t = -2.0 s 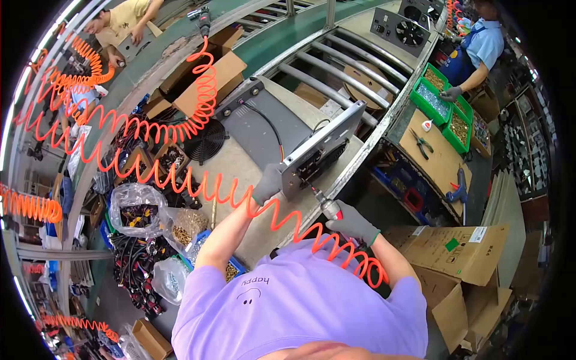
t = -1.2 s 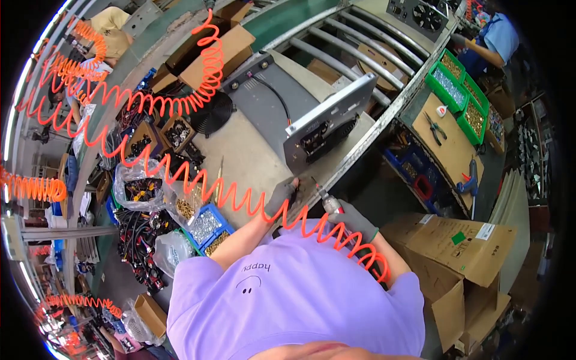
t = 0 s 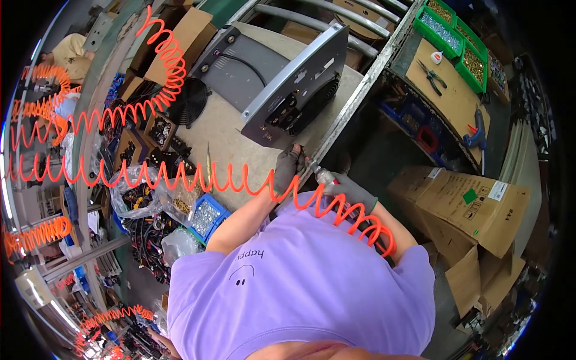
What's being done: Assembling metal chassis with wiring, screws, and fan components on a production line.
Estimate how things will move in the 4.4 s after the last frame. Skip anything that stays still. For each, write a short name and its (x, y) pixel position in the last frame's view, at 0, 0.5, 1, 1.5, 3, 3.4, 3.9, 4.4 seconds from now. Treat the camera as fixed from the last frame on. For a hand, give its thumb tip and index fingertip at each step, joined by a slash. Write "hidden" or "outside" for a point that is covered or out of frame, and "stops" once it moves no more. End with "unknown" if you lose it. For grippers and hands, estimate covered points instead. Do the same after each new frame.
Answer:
red and silver pneumatic screwdriver: (329, 181) (326, 168) (324, 169) (324, 170) (324, 161) stops
left hand: (298, 144)/(303, 155) (297, 137)/(301, 140) (296, 138)/(300, 140) (297, 138)/(300, 141) (274, 140)/(277, 138) (244, 187)/(244, 184) (195, 250)/(194, 249) (179, 244)/(181, 244)
right hand: (325, 191)/(321, 184) (320, 177)/(320, 170) (318, 176)/(319, 171) (319, 179)/(322, 167) (320, 168)/(317, 160) (324, 166)/(319, 153) (323, 167)/(321, 162) (321, 167)/(319, 157)

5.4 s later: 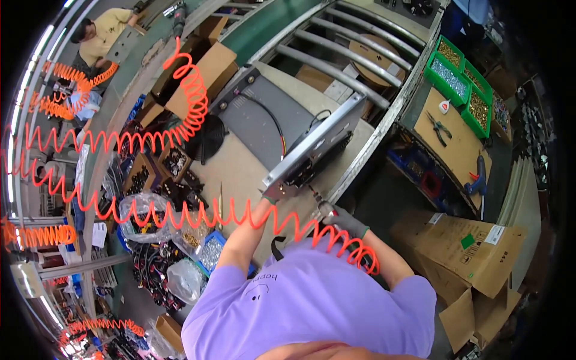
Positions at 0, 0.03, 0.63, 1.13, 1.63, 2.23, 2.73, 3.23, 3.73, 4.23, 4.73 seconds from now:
red and silver pneumatic screwdriver: (328, 211) (328, 211) (328, 210) (327, 209) (332, 207) (350, 208) (345, 211) (331, 220) (334, 228) (338, 231) (339, 231)
right hand: (326, 222)/(324, 213) (325, 222)/(324, 213) (324, 220)/(325, 212) (323, 220)/(323, 209) (330, 219)/(326, 206) (350, 217)/(346, 214) (346, 218)/(342, 217) (342, 229)/(335, 224) (336, 240)/(331, 231) (339, 243)/(333, 233) (340, 243)/(332, 231)

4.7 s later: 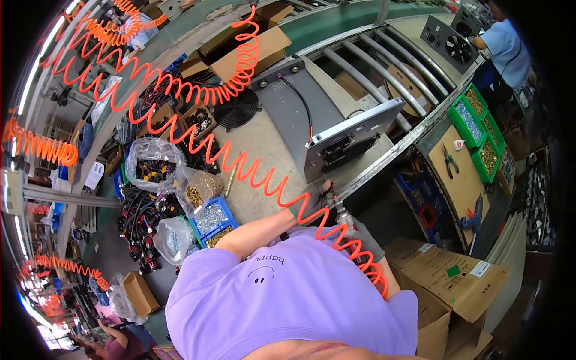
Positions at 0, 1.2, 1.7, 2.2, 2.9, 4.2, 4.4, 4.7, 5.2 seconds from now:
red and silver pneumatic screwdriver: (347, 221) (357, 209) (366, 197) (369, 194) (374, 191) (364, 187) stops
left hand: (327, 181)/(331, 185) (323, 203)/(328, 203) (254, 216)/(259, 217) (282, 109)/(281, 112) (359, 144)/(355, 145) (356, 148)/(349, 148) (352, 148)/(346, 146) (345, 152)/(341, 150) (346, 152)/(341, 150)
right hand: (346, 232)/(340, 221) (351, 215)/(351, 206) (359, 195)/(361, 192) (362, 193)/(362, 187) (369, 192)/(368, 189) (360, 192)/(359, 188) stops

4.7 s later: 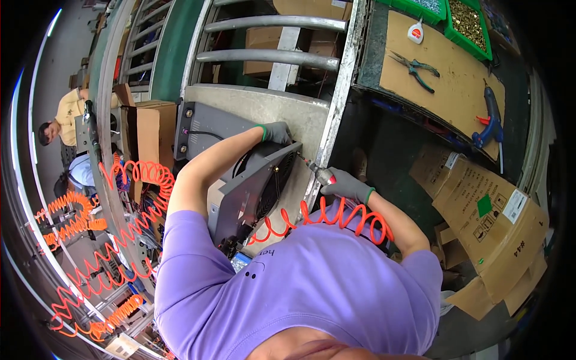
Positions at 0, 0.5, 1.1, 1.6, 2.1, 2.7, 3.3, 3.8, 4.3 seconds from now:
red and silver pneumatic screwdriver: (328, 178) (327, 177) (330, 174) (334, 179) (327, 191) (323, 185) (324, 197) (323, 193) (326, 227)
left hand: (290, 146)/(288, 143) (291, 146)/(287, 143) (290, 147)/(291, 145) (276, 143)/(281, 142) (258, 170)/(266, 156) (242, 182)/(250, 167) (263, 103)/(265, 88) (255, 129)/(259, 113) (242, 173)/(244, 157)
right hand: (323, 190)/(325, 179) (324, 191)/(326, 178) (328, 187)/(331, 174) (332, 193)/(332, 174) (326, 205)/(322, 178) (325, 195)/(325, 165) (324, 207)/(326, 184) (323, 199)/(321, 179) (322, 223)/(320, 211)

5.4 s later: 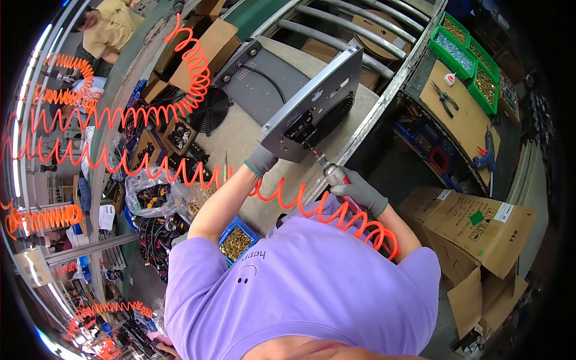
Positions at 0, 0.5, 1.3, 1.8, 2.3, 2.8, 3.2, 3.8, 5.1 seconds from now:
red and silver pneumatic screwdriver: (339, 179) (338, 177) (315, 187) (260, 167) stops
large beige board: hidden hidden hidden hidden (536, 211) (536, 211) (536, 211) (536, 211) (550, 198)
left hand: (299, 141)/(302, 122) (301, 142)/(302, 116) (251, 158)/(245, 149) (271, 198)/(269, 190) (357, 197)/(360, 193) (446, 190)/(445, 191) (466, 172)/(464, 176) (503, 175)/(501, 177) (536, 195)/(530, 195)
right hand: (334, 190)/(328, 177) (331, 188)/(329, 178) (316, 192)/(313, 189) (289, 182)/(290, 176) (394, 188)/(391, 186) (474, 187)/(470, 183) (538, 218)/(536, 208) (519, 234)/(517, 233) (528, 241)/(527, 237)

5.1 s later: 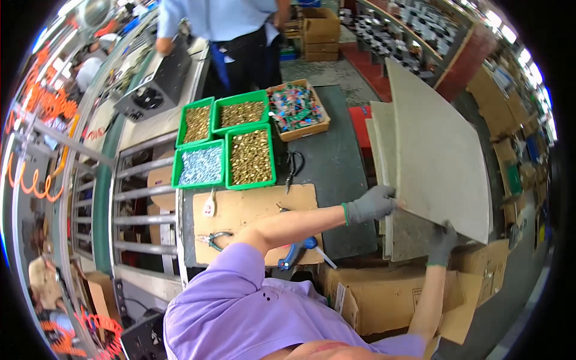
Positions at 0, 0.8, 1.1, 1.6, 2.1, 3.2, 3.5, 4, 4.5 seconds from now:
large beige board: (439, 157) (406, 189) (307, 232) (147, 254) (144, 229) (137, 225) stops
black plastic socket block: hidden hidden hidden hidden hidden outside outside (146, 356) outside
left hand: (403, 200)/(396, 206) (362, 210)/(366, 202) (197, 269)/(231, 240) (127, 317)/(127, 290) (136, 291)/(141, 277) outside outside (153, 351)/(149, 348) (157, 354)/(157, 352)
right hand: (449, 221)/(447, 214) (486, 256)/(480, 238) (486, 241)/(479, 210) (156, 197)/(158, 178) (140, 181)/(141, 177) (183, 304)/(184, 299) outside/(170, 358) (132, 358)/(132, 355) (142, 341)/(140, 341)

